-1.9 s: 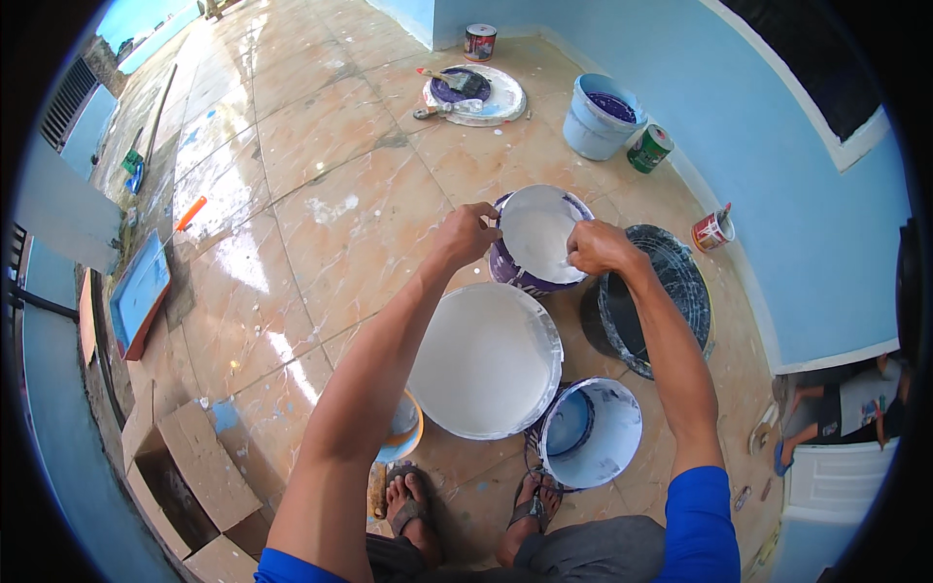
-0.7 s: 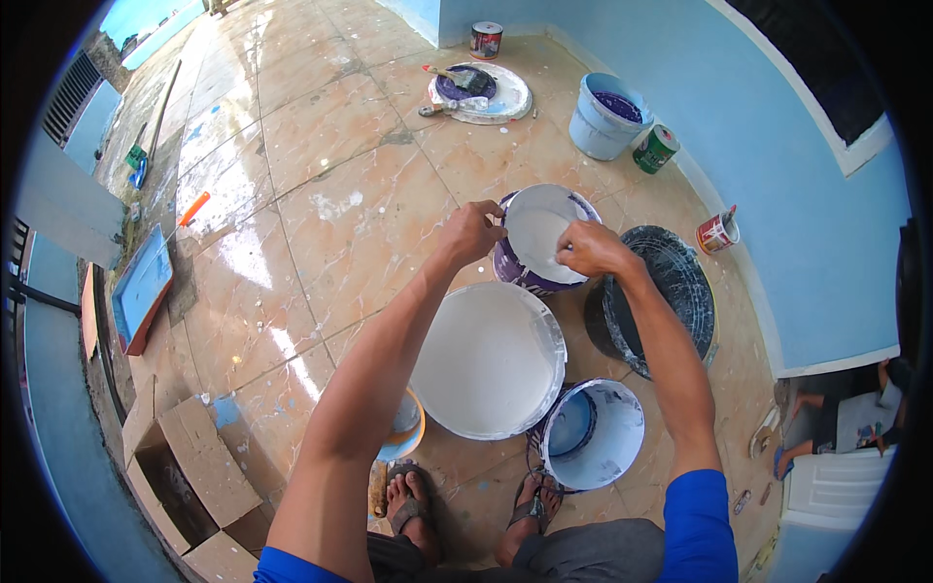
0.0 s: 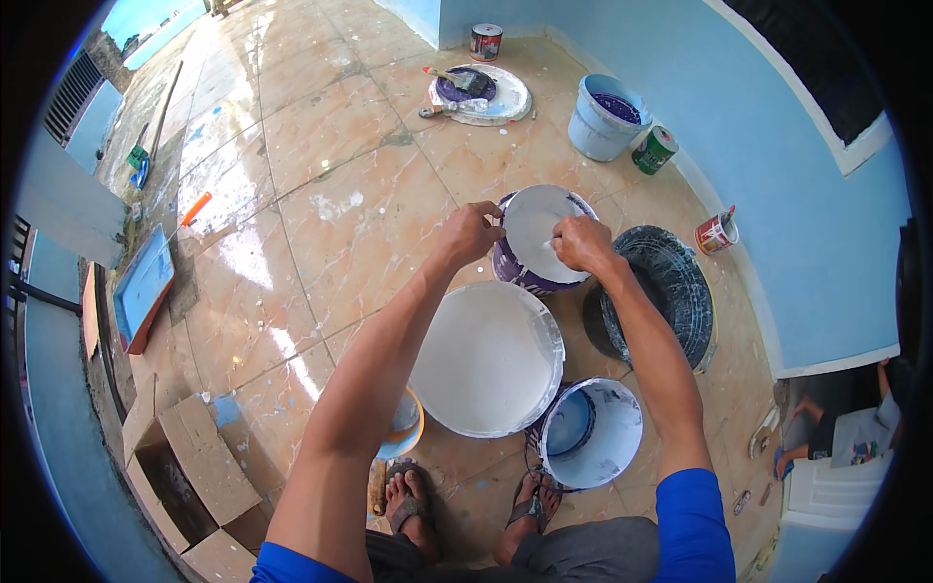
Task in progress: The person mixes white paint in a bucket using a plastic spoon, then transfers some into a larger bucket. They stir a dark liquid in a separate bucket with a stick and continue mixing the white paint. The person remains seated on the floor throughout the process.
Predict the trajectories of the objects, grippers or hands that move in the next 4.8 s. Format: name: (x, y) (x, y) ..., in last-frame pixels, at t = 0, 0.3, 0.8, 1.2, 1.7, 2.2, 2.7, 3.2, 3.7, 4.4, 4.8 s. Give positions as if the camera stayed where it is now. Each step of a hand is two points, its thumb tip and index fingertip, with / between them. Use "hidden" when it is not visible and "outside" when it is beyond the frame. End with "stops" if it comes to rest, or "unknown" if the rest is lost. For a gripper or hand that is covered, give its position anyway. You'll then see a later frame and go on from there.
white slotted plastic spoon with blue handle: (553, 242) (573, 251) (567, 233) (558, 242) (563, 268) (567, 249) (565, 237) (562, 265) (573, 230) (557, 257) (561, 234)
right hand: (565, 244)/(563, 243) (582, 249)/(582, 250) (574, 236)/(580, 236) (564, 245)/(564, 241) (569, 271)/(564, 264) (580, 250)/(582, 250) (583, 242)/(583, 242) (575, 262)/(574, 262) (607, 236)/(603, 234) (570, 256)/(570, 260) (579, 242)/(584, 245)

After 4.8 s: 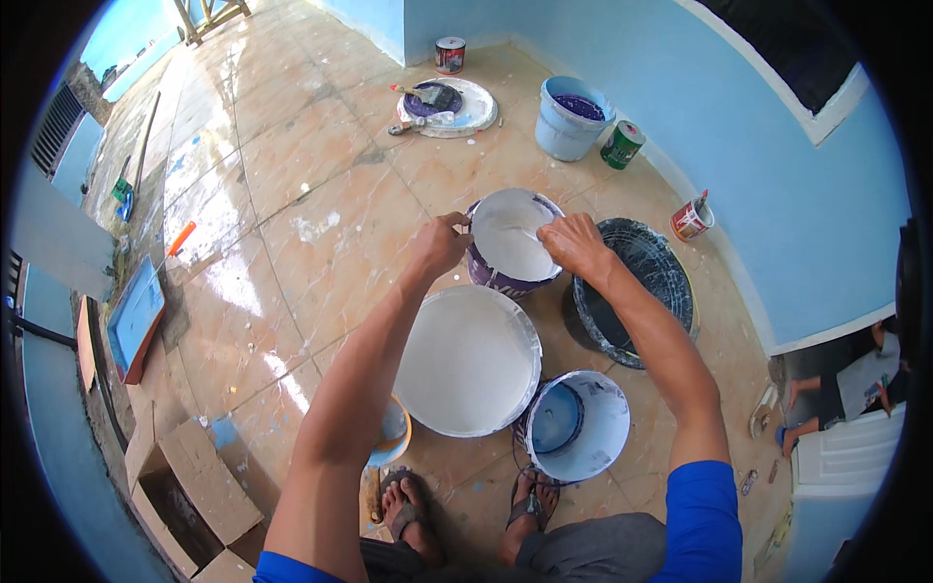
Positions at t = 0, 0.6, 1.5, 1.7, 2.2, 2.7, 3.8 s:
white slotted plastic spoon with blue handle: (531, 235) (525, 230) (530, 272) (537, 267) (531, 244) (536, 259) (520, 254)
right hand: (549, 241)/(554, 244) (541, 234)/(545, 235) (534, 274)/(532, 270) (548, 267)/(544, 262) (542, 246)/(547, 245) (543, 259)/(549, 263) (525, 261)/(533, 263)

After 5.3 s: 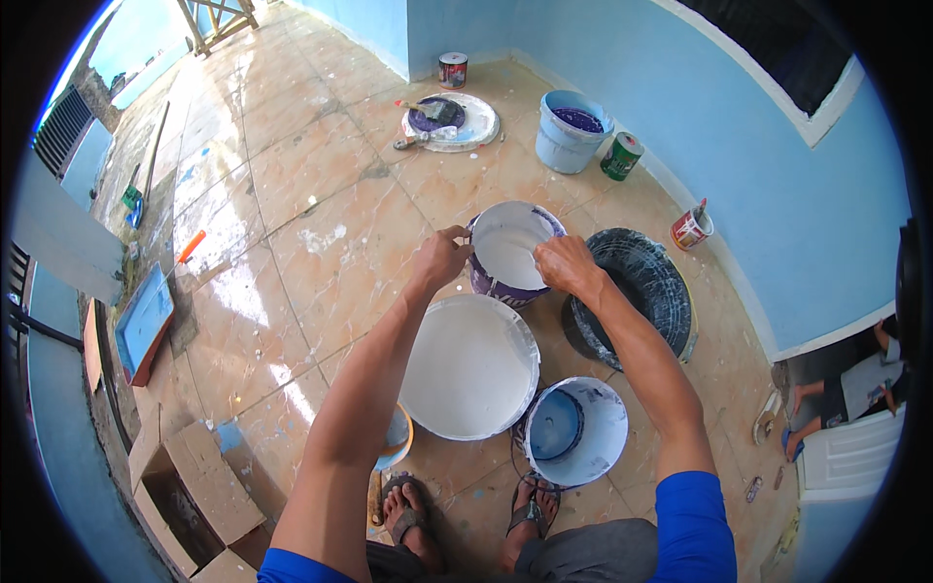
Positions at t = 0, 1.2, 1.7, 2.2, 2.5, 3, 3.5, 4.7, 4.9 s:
white slotted plastic spoon with blue handle: (534, 255) (528, 252) (523, 277) (524, 275) (516, 260) (535, 263) (523, 265) (519, 278) (528, 282)
right hand: (544, 264)/(549, 264) (532, 259)/(543, 264) (525, 281)/(527, 281) (529, 278)/(529, 275) (526, 263)/(531, 262) (544, 267)/(549, 268) (544, 258)/(543, 260) (518, 280)/(519, 281) (534, 281)/(535, 281)

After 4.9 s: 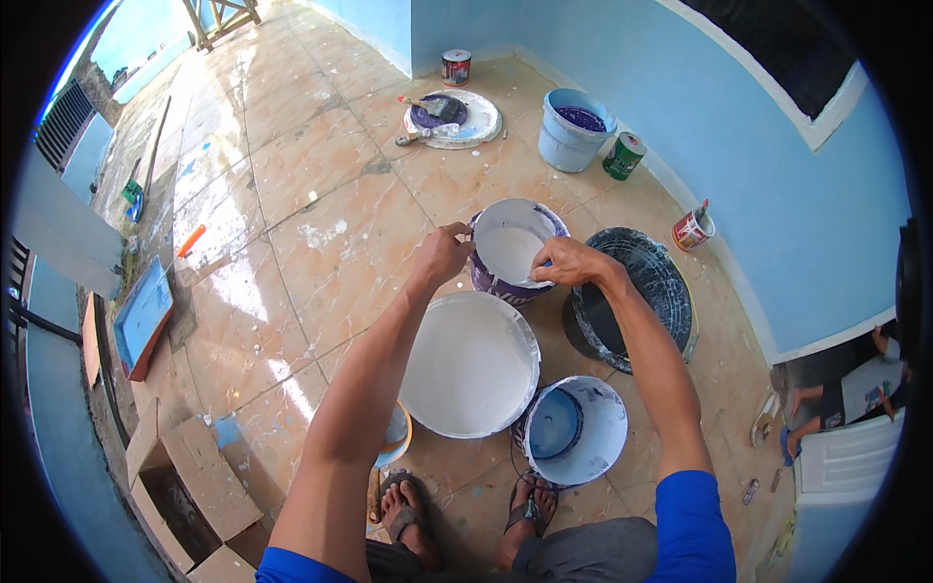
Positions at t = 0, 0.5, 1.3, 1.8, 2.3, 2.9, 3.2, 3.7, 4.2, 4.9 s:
white slotted plastic spoon with blue handle: (529, 277) (535, 248) (531, 269) (519, 247) (539, 263) (537, 253) (558, 252) (567, 253) (556, 281) (559, 267)
right hand: (536, 276)/(536, 276) (548, 252)/(553, 254) (536, 273)/(541, 272) (536, 251)/(536, 248) (548, 268)/(553, 269) (574, 257)/(569, 262) (589, 273)/(588, 270) (590, 292)/(591, 282) (576, 312)/(577, 301) (579, 306)/(583, 296)

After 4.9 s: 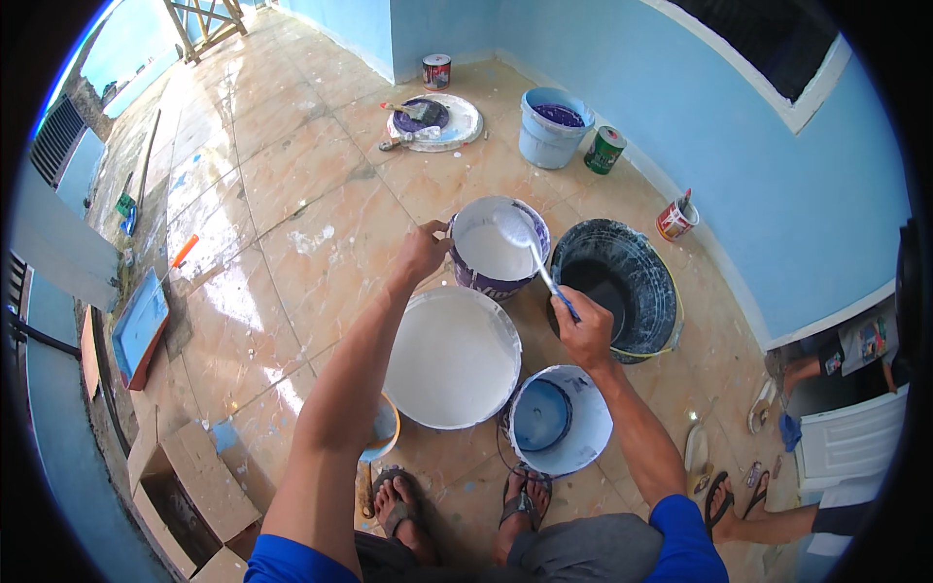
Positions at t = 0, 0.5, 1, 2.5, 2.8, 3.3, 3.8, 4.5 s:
white slotted plastic spoon with blue handle: (538, 262) (545, 263) (575, 274) (575, 431) stops
wide paintbrush with blue band and red-tipped handle: hidden hidden hidden hidden (350, 425) (350, 425) (346, 428) (296, 412)
left hand: (451, 241)/(445, 230) (448, 238)/(443, 231) (449, 227)/(445, 227) (454, 219)/(446, 226) (461, 234)/(453, 230) (456, 249)/(455, 229) (336, 427)/(304, 427) (243, 410)/(248, 426)
right hand: (558, 299)/(562, 289) (571, 285)/(565, 285) (619, 311)/(616, 326) (604, 450)/(607, 441) (637, 379)/(645, 365) (541, 185)/(526, 197) (534, 186)/(516, 196) (537, 224)/(529, 224)

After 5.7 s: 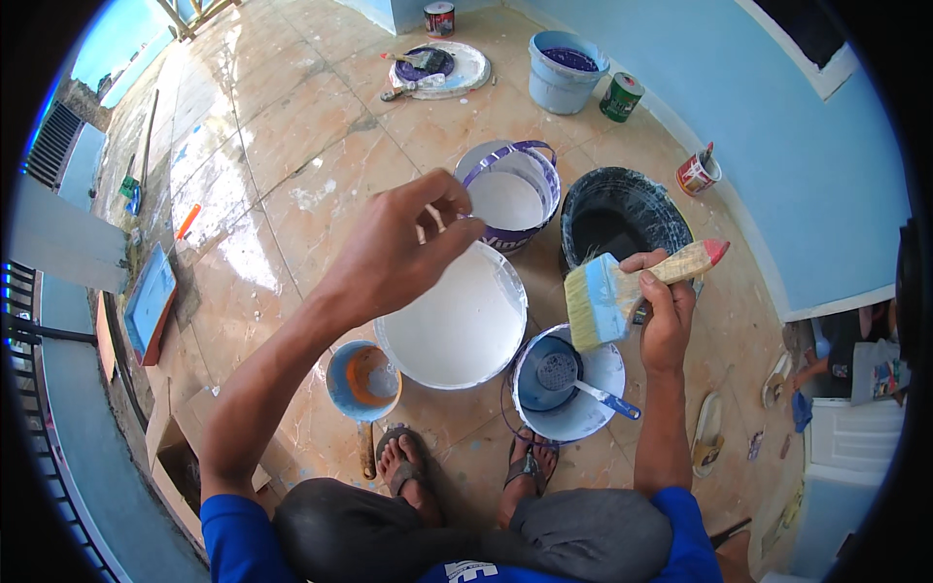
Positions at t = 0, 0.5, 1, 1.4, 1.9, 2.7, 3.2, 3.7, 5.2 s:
purple bucket of white paint: (507, 194) (507, 194) (501, 197) (500, 200) (509, 67) hidden hidden hidden hidden
wide paintbrush with blue band and red-tipped handle: (636, 286) (564, 263) (545, 224) (515, 206) (585, 134) hidden hidden hidden hidden
left hand: (474, 228)/(462, 219) (418, 518)/(421, 472) (453, 481)/(457, 430) (458, 438)/(446, 407) (426, 472)/(420, 453) unknown
right hand: (646, 279)/(627, 270) (590, 211)/(579, 227) (544, 155)/(529, 167) (525, 135)/(515, 144) outside unknown

